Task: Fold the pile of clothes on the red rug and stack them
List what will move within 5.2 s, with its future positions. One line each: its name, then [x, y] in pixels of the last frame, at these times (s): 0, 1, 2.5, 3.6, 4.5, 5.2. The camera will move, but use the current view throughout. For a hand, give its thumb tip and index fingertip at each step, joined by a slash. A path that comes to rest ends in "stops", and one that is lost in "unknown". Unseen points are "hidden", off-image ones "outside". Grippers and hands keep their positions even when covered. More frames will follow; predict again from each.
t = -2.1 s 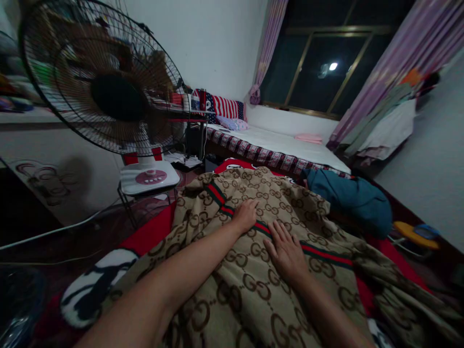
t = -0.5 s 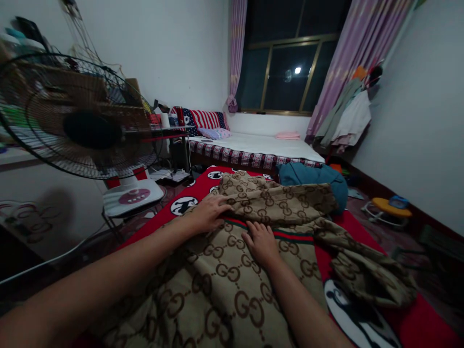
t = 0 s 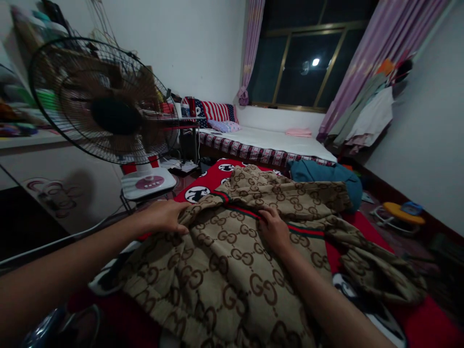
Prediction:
tan patterned jacket with red-green stripe: [243, 227] [251, 235] [253, 220] [257, 224] [268, 234] [266, 234]
left hand: [187, 231]/[193, 208] [216, 257]/[227, 246] [242, 204]/[237, 193] [242, 205]/[241, 194] [241, 205]/[244, 199] [249, 207]/[250, 203]
right hand: [262, 219]/[259, 211] [258, 198]/[259, 188] [250, 173]/[251, 174] [241, 191]/[239, 185] [366, 199]/[361, 197] [308, 193]/[305, 191]

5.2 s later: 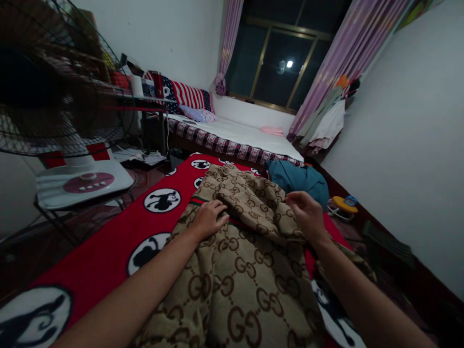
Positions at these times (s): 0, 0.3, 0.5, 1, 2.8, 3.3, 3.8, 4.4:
tan patterned jacket with red-green stripe: [246, 246] [241, 238] [239, 237] [239, 234] [243, 226] [239, 230] [236, 232] [230, 226]
left hand: [228, 215]/[229, 209] [227, 215]/[228, 210] [227, 217]/[228, 211] [227, 217]/[227, 213] [228, 176]/[221, 181] unknown
right hand: [290, 201]/[287, 198] [248, 202]/[254, 197] [257, 184]/[258, 183] [250, 184]/[249, 184] [233, 296]/[216, 276] unknown

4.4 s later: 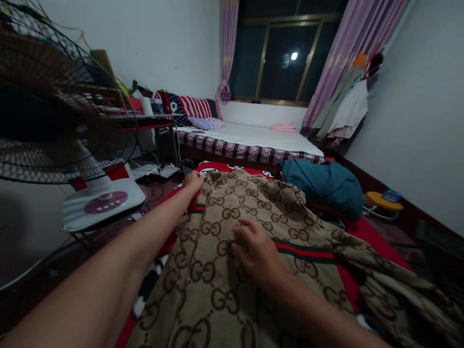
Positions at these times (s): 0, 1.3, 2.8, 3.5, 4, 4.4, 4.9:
tan patterned jacket with red-green stripe: [243, 242] [242, 238] [248, 233] [246, 256] [251, 255] [253, 257] [245, 270]
left hand: [204, 178]/[203, 177] [221, 204]/[224, 195] [222, 189]/[223, 183] [188, 305]/[204, 276] [184, 340]/[201, 287] outside/[211, 288] [153, 248]/[164, 224]
right hand: [238, 246]/[232, 234] [232, 182]/[236, 178] [247, 181]/[254, 168] [243, 259]/[235, 260] [259, 250]/[253, 249] [277, 241]/[279, 235] outside/[157, 287]

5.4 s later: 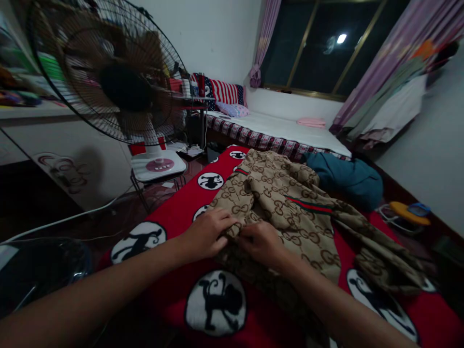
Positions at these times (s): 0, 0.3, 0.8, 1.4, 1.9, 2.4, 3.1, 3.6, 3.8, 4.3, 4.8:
tan patterned jacket with red-green stripe: [279, 211] [276, 214] [279, 211] [276, 210] [278, 212] [281, 218] [276, 219] [281, 207] [279, 212] [281, 213] [286, 203]
left hand: [224, 237]/[240, 227] [224, 254]/[239, 240] [241, 219]/[246, 204] [207, 258]/[241, 233] [209, 242]/[238, 236] [245, 257]/[233, 253] [256, 213]/[256, 203] [238, 185]/[240, 186] [239, 186]/[240, 187] [251, 176]/[252, 172] unknown
right hand: [236, 240]/[236, 238] [266, 208]/[259, 191] [242, 217]/[239, 203] [279, 277]/[251, 244] [284, 272]/[255, 252] unknown

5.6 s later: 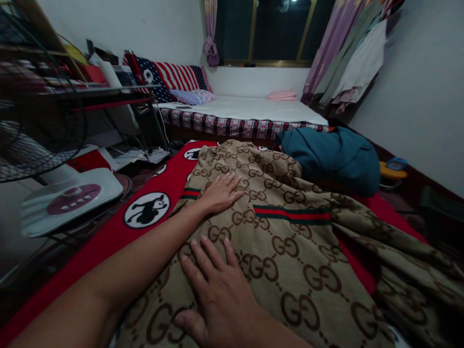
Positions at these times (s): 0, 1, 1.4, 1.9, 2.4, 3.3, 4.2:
tan patterned jacket with red-green stripe: [254, 227] [250, 244] [252, 243] [250, 239] [251, 242] [239, 278] [213, 261]
left hand: [243, 193]/[244, 179] [235, 187]/[229, 174] [234, 188]/[226, 176] [232, 226]/[228, 203] [230, 217]/[231, 204] [235, 236]/[247, 218] [197, 149]/[207, 143]
right hand: [179, 320]/[181, 258] outside outside [377, 252]/[409, 251] [429, 247]/[435, 247] outside/[388, 311] outside/[275, 321]

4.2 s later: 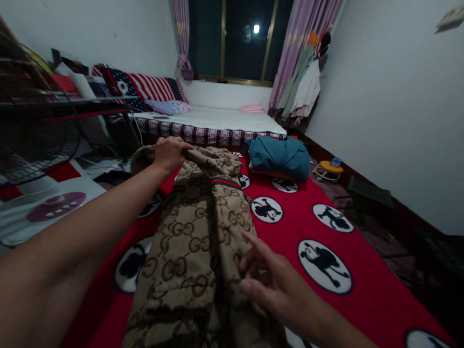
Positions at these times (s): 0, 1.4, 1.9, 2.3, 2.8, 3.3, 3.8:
tan patterned jacket with red-green stripe: [203, 222] [210, 207] [214, 214] [213, 212] [211, 209] [208, 216] [201, 226]
left hand: [185, 153]/[192, 149] [217, 173]/[213, 173] [225, 186]/[222, 189] [219, 175]/[218, 176] [204, 167]/[204, 168] [202, 179]/[208, 173] [200, 227]/[204, 227]
right hand: [242, 284]/[239, 235] [226, 221]/[222, 224] [231, 171]/[225, 163] [237, 156]/[236, 155] [222, 170]/[222, 164] [231, 188]/[228, 181] [232, 335]/[234, 299]

